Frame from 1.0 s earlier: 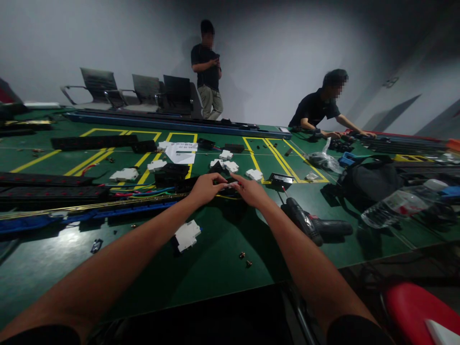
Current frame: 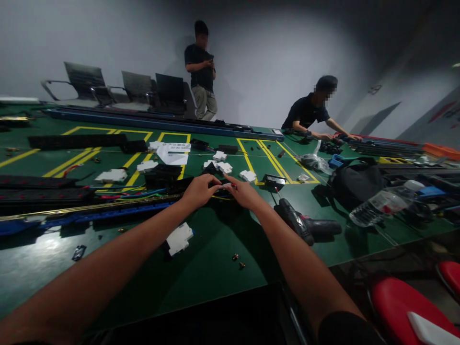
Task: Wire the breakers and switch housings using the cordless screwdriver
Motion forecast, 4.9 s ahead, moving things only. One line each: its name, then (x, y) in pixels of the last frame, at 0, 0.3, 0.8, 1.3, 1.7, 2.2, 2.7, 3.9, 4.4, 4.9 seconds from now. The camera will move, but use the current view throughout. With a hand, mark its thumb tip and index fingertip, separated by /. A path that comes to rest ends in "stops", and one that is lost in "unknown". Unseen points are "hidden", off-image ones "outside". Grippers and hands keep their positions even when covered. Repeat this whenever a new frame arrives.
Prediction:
black cordless screwdriver: (300, 223) (300, 223) (300, 223) (300, 223) (300, 223) (300, 223) (300, 223) (300, 223) (296, 225) (271, 244)
left hand: (221, 185)/(221, 185) (221, 186)/(221, 185) (220, 188)/(220, 188) (224, 188)/(225, 181) (225, 191)/(230, 184) stops
right hand: (227, 186)/(225, 174) (225, 190)/(225, 174) (224, 195)/(225, 177) (227, 193)/(225, 177) (228, 193)/(224, 178) (227, 193)/(224, 178) (231, 197)/(225, 179) (298, 207)/(286, 189) (311, 232)/(299, 211) (277, 256)/(267, 239)

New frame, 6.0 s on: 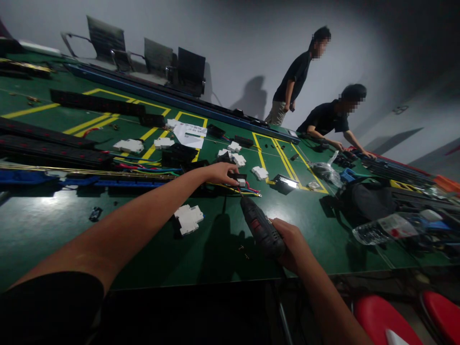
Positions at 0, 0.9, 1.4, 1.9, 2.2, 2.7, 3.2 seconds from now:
black cordless screwdriver: (263, 230) (263, 230) (261, 229) (260, 230) (260, 230) (249, 229) (249, 229)
right hand: (268, 240)/(265, 235) (268, 240)/(266, 236) (268, 240)/(263, 235) (266, 240)/(262, 234) (267, 240)/(262, 234) (259, 246)/(252, 225) (260, 245)/(256, 233)

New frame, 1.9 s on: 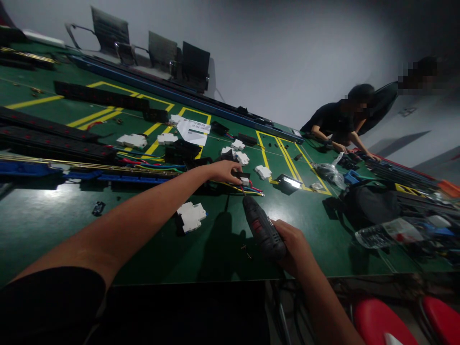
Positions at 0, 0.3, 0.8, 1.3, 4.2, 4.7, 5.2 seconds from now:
black cordless screwdriver: (265, 231) (265, 231) (254, 230) (254, 230) hidden hidden (236, 226)
right hand: (269, 241)/(265, 235) (270, 241)/(266, 234) (263, 247)/(256, 226) (263, 246)/(260, 234) unknown

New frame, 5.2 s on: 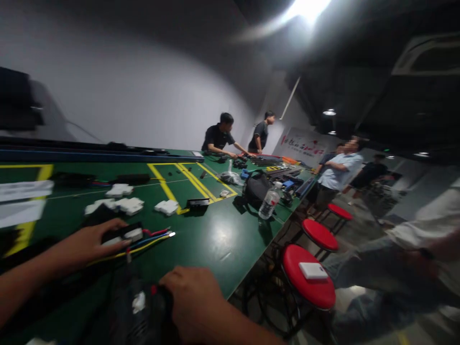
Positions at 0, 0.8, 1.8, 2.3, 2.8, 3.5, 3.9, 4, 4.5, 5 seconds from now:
black cordless screwdriver: (135, 305) (164, 300) (215, 251) (214, 250) (213, 252) (205, 256) stops
black switch housing with white breaker: (129, 234) (131, 231) (131, 233) (133, 236) (116, 215) (110, 214) (114, 216) (116, 220) (115, 219) (123, 228)
left hand: (140, 236)/(141, 228) (130, 240)/(130, 228) (126, 246)/(137, 227) (127, 250)/(139, 228) (115, 230)/(117, 212) (111, 227)/(105, 210) (112, 230)/(108, 211) (114, 233)/(112, 212) (112, 232)/(109, 211) (119, 243)/(122, 214)
right hand: (168, 309)/(163, 292) (190, 299)/(172, 281) (230, 254)/(222, 242) (230, 252)/(221, 243) (228, 257)/(217, 239) (139, 230)/(134, 234) (131, 239)/(122, 242) (136, 238)/(130, 241) (141, 239)/(134, 236) (155, 237)/(155, 238)

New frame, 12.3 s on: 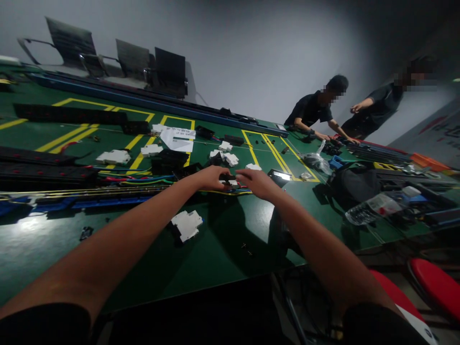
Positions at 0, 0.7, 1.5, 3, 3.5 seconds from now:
black cordless screwdriver: (282, 230) (278, 232) (252, 228) stops
right hand: (243, 178)/(239, 176) (293, 235)/(278, 219) (270, 227)/(255, 217) (264, 235)/(257, 222) (260, 235)/(254, 222)

